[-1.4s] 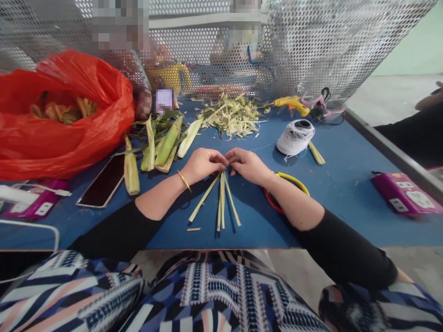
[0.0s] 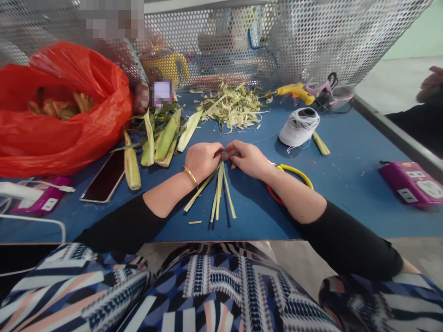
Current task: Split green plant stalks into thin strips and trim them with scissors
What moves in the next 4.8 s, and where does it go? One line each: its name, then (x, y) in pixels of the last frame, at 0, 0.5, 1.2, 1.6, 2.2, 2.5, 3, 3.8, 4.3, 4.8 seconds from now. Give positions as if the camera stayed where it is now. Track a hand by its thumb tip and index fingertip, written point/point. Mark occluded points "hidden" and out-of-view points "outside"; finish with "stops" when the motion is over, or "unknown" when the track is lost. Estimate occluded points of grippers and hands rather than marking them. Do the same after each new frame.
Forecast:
bundle of thin green husk strips: (219, 185) (220, 188) (225, 187) (234, 190) (230, 187) (226, 185) (228, 181) (225, 187) stops
left hand: (220, 154)/(224, 153) (225, 154)/(227, 156) (225, 154)/(225, 156) (227, 153)/(228, 155) (220, 157)/(220, 159) (218, 157)/(215, 161) (219, 151)/(214, 158) (224, 150)/(219, 157) (227, 155)/(225, 153) (231, 157)/(228, 158)
right hand: (235, 161)/(224, 155) (226, 158)/(225, 157) (234, 155)/(231, 155) (228, 159)/(226, 159) (251, 158)/(246, 162) (237, 159)/(237, 160) (229, 153)/(232, 154) (233, 158)/(234, 159) (230, 154)/(232, 155) (233, 153)/(228, 147)

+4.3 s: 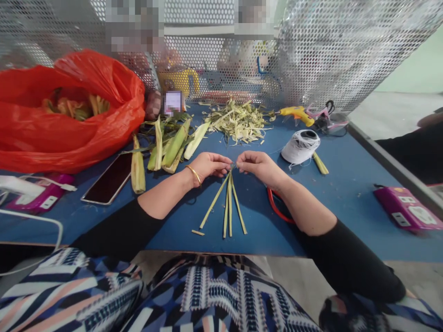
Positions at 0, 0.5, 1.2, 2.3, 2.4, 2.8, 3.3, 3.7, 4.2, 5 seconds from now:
left hand: (233, 167)/(231, 164) (236, 169)/(233, 170) (236, 167)/(231, 166) (235, 169)/(230, 166) (235, 171)/(231, 168) (230, 171)/(229, 168) (225, 165)/(228, 163) (222, 162)/(225, 163) (230, 163)/(230, 167) (217, 160)/(217, 165)
right hand: (236, 166)/(238, 167) (239, 165)/(234, 159) (238, 165)/(236, 168) (237, 167)/(234, 162) (239, 168)/(232, 158) (240, 173)/(225, 166) (240, 174)/(225, 165) (237, 172)/(226, 165) (233, 169)/(230, 168) (250, 174)/(245, 179)

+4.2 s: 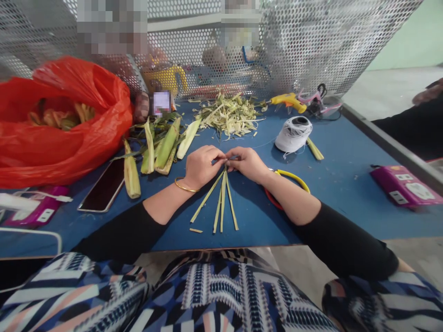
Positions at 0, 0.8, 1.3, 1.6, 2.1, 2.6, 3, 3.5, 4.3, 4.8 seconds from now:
bundle of thin green husk strips: (221, 196) (221, 187) (219, 195) (219, 196) (221, 197) (219, 194) (218, 196) (218, 186) (203, 182) (205, 179)
left hand: (223, 158)/(224, 162) (210, 157)/(211, 161) (210, 155)/(212, 160) (215, 151)/(216, 155) (216, 156)/(216, 161) (216, 154)/(215, 157) (220, 152)/(221, 156) (226, 151)/(229, 158) (224, 155)/(218, 160) (224, 152)/(219, 160)
right hand: (226, 164)/(224, 163) (244, 167)/(240, 173) (219, 165)/(225, 168) (218, 167)/(226, 169) (227, 169)/(228, 171) (220, 163)/(225, 166) (217, 166)/(224, 168) (224, 154)/(229, 157) (217, 160)/(224, 161) (218, 161)/(225, 162)

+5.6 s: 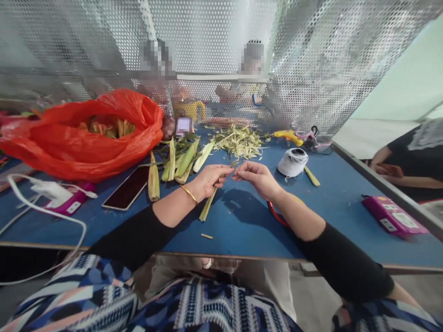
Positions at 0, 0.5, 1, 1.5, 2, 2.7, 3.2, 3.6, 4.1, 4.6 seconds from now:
bundle of thin green husk strips: (213, 194) (212, 190) (214, 191) (210, 190) (210, 189) (210, 188) (211, 188) (209, 190) (209, 188) (223, 160)
scissors with red and yellow handles: (278, 207) (278, 207) (278, 207) (278, 207) (275, 197) (258, 193) (241, 192) (235, 189) (246, 186) (265, 189)
left hand: (238, 171)/(230, 171) (237, 168)/(229, 169) (240, 169)/(230, 169) (229, 162)/(227, 165) (230, 164)/(227, 161) (229, 163)/(224, 153) (222, 163)/(220, 150) (221, 162)/(218, 150) (224, 160)/(223, 156) (240, 141)/(238, 139)
right hand: (237, 172)/(240, 175) (239, 171)/(241, 174) (237, 171)/(239, 175) (257, 179)/(260, 181) (286, 207)/(279, 197) (283, 166)/(242, 194) (256, 163)/(223, 192) (240, 160)/(216, 184) (243, 164)/(234, 182) (262, 192)/(266, 188)

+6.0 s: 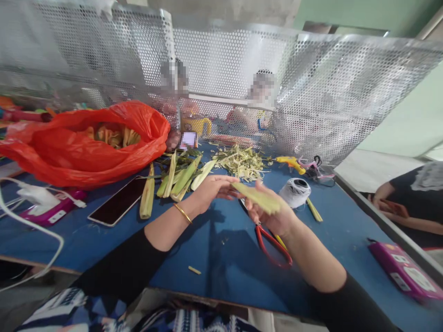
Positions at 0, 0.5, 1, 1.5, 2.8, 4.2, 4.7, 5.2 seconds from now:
bundle of thin green husk strips: (253, 195) (242, 169) (250, 175) (251, 175) (239, 169) (230, 184) (239, 182) (231, 193)
left hand: (232, 186)/(241, 183) (242, 197)/(246, 200) (248, 209)/(253, 208) (248, 206)/(250, 207) (237, 195)/(244, 199) (230, 187)/(234, 188) (232, 186)/(234, 190) (232, 189)/(236, 192)
right hand: (247, 183)/(240, 197) (243, 189)/(245, 189) (248, 185)/(253, 196) (249, 184)/(253, 196) (249, 183)/(251, 195) (230, 210)/(229, 214) (235, 199)/(233, 197) (231, 210)/(224, 209)

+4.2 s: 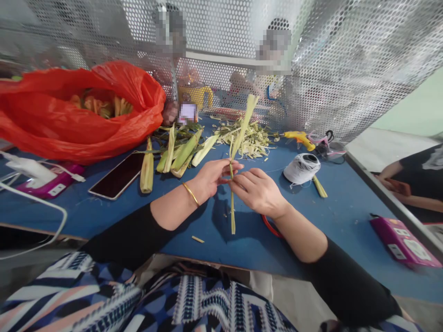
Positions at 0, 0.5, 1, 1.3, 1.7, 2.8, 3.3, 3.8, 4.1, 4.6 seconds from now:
bundle of thin green husk strips: (234, 159) (244, 156) (235, 168) (232, 164) (230, 161) (246, 175) (245, 173) (247, 174) (244, 175) (245, 167)
left hand: (233, 162)/(238, 163) (236, 161)/(238, 165) (236, 164)/(240, 167) (232, 162)/(239, 162) (231, 162)/(235, 160) (254, 175)/(255, 181) (249, 171)/(252, 178) (254, 182)/(256, 181) (256, 186)/(256, 186) (246, 171)/(251, 167)
right hand: (234, 185)/(232, 189) (239, 174)/(237, 172) (235, 185)/(227, 184) (237, 189)/(228, 189) (233, 193)/(227, 195) (259, 163)/(246, 157) (255, 167)/(249, 173) (255, 164)/(251, 170) (246, 168)/(243, 174) (257, 159)/(257, 163)

